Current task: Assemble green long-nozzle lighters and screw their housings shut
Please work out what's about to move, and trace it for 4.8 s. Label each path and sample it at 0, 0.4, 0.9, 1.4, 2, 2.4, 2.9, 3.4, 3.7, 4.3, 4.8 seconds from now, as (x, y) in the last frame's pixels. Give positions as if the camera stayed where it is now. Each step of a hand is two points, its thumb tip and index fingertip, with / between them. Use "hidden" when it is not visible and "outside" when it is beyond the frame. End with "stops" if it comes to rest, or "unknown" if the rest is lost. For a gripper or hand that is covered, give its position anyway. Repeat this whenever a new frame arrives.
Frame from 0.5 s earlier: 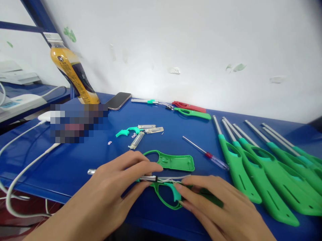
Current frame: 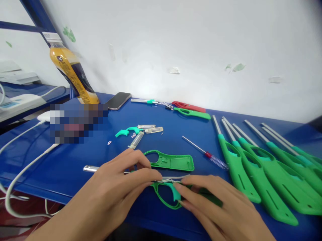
metal nozzle tube with wires: (128, 173) (136, 176) (139, 180) (137, 177) (136, 178) (136, 179) (137, 177) (138, 177) (137, 177) stops
left hand: (145, 173)/(163, 182) (148, 172)/(161, 181) (151, 177)/(161, 184) (148, 177)/(155, 188) (142, 180)/(157, 189) (143, 174)/(154, 192) (141, 176)/(158, 191) (145, 182)/(173, 176) (158, 178)/(178, 178) (158, 175)/(173, 182) (153, 178)/(168, 186)
right hand: (191, 195)/(176, 191) (191, 195)/(176, 191) (191, 197)/(176, 190) (191, 196)/(176, 190) (191, 197)/(176, 191) (191, 196)/(175, 190) (191, 197)/(174, 188) (190, 197)/(174, 189) (188, 195)/(179, 188) (189, 193)/(189, 198) (187, 192)/(186, 195)

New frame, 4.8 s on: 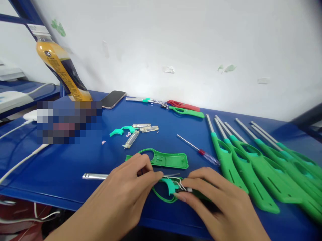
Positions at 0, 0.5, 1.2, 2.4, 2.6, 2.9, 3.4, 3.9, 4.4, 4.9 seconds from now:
green lighter housing half with trigger: (178, 187) (180, 190) (179, 191) (182, 192) stops
metal nozzle tube with wires: (130, 177) (131, 177) (125, 192) (124, 191) (125, 191) (125, 192) (125, 190) (124, 193) stops
left hand: (148, 176)/(162, 184) (150, 177)/(169, 180) (163, 188)/(176, 190) (166, 192)/(175, 190) (166, 191)/(175, 190) (169, 192)/(176, 193) (158, 185)/(173, 196) (144, 184)/(172, 195) (152, 182)/(178, 185) (157, 184)/(178, 186)
right hand: (181, 189)/(180, 191) (184, 186)/(184, 189) (182, 192)/(178, 191) (189, 186)/(188, 196) (186, 188)/(186, 194) (185, 191)/(185, 187) (188, 194)/(184, 201) (189, 189)/(185, 193) (180, 194)/(177, 193) (183, 189)/(178, 187)

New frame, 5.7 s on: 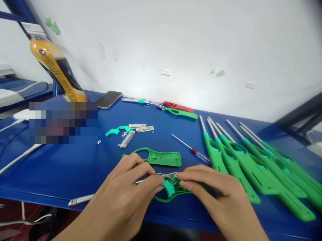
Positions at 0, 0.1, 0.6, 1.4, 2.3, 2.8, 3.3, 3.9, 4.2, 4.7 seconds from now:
metal nozzle tube with wires: (122, 187) (122, 187) (122, 185) (123, 183) (122, 184) (121, 183) (122, 182) (121, 184) (124, 176) (126, 165)
left hand: (155, 180)/(164, 186) (154, 180)/(164, 185) (152, 172)/(162, 180) (152, 172)/(161, 180) (154, 172)/(162, 181) (153, 172)/(161, 182) (154, 173)/(162, 182) (148, 175)/(165, 182) (146, 173)/(164, 180) (143, 171)/(163, 176)
right hand: (181, 178)/(173, 180) (180, 179)/(173, 180) (182, 178)/(172, 180) (184, 176)/(175, 181) (178, 181)/(177, 180) (177, 181)/(178, 181) (176, 182)/(181, 184) (178, 185)/(183, 187) (179, 189)/(179, 191) (180, 190)/(177, 192)

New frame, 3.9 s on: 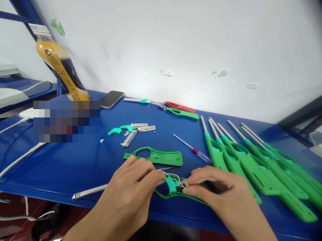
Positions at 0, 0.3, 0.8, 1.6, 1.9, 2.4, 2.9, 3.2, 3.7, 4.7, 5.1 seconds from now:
metal nozzle tube with wires: (123, 182) (126, 174) (128, 163) (129, 163) (129, 163) (129, 164) (129, 165) (129, 164) (129, 169) (127, 176) (127, 175)
left hand: (150, 173)/(166, 181) (148, 171)/(166, 179) (145, 170)/(164, 174) (163, 183)/(167, 184) (162, 183)/(166, 186) (160, 183)/(166, 187) (156, 185)/(162, 190) (159, 182)/(163, 190) (136, 167)/(144, 172) (135, 173)/(140, 189) (148, 167)/(152, 176)
right hand: (179, 184)/(185, 186) (180, 187)/(180, 190) (182, 188)/(178, 191) (181, 188)/(181, 196) (181, 187)/(180, 196) (181, 185)/(180, 198) (183, 189)/(180, 204) (180, 193)/(178, 197) (181, 189)/(180, 194) (179, 187)/(178, 192) (179, 187)/(179, 192)

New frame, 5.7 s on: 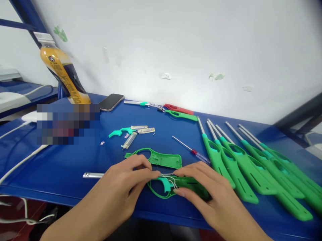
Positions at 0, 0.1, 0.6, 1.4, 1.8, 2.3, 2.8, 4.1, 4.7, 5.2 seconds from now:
green lighter housing half with trigger: (176, 184) (176, 184) (176, 184) (176, 185) (177, 186) (178, 191) stops
metal nozzle tube with wires: (128, 176) (128, 176) (128, 176) (128, 176) (130, 177) (132, 179) stops
left hand: (147, 171)/(162, 180) (145, 173)/(161, 182) (145, 174)/(161, 183) (141, 178)/(155, 189) (142, 178)/(162, 187) (145, 189)/(163, 192) (140, 181)/(155, 192) (143, 182)/(158, 194) (150, 191)/(159, 199) (144, 176)/(152, 182)
right hand: (177, 187)/(174, 179) (177, 187)/(172, 176) (176, 186)/(170, 176) (177, 187)/(167, 169) (177, 191)/(164, 176) (182, 182)/(169, 178) (186, 183)/(170, 187) (186, 184)/(166, 182) (189, 185)/(166, 183) (185, 181)/(170, 180)

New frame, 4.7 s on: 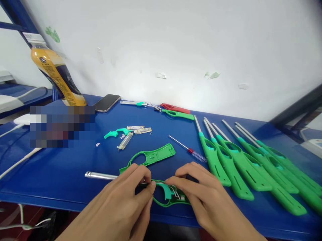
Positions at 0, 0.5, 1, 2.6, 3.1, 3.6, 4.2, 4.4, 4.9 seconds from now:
clear fuel tank: (125, 141) (125, 141) (126, 141) (181, 164) (183, 168) (182, 172) (181, 188) (178, 194) (204, 163)
left hand: (145, 192)/(155, 199) (138, 177)/(147, 182) (122, 145)/(120, 147) (112, 138)/(111, 140) (156, 157)/(162, 165) (158, 160)/(166, 166) (152, 160)/(158, 172) (147, 163)/(155, 175) (159, 167)/(172, 163)
right hand: (185, 184)/(161, 183) (181, 181)/(166, 180) (191, 174)/(178, 171) (185, 166)/(175, 163) (179, 168)/(173, 163) (177, 170)/(172, 165) (171, 181)/(171, 183) (168, 187)/(170, 187) (196, 164)/(190, 158)

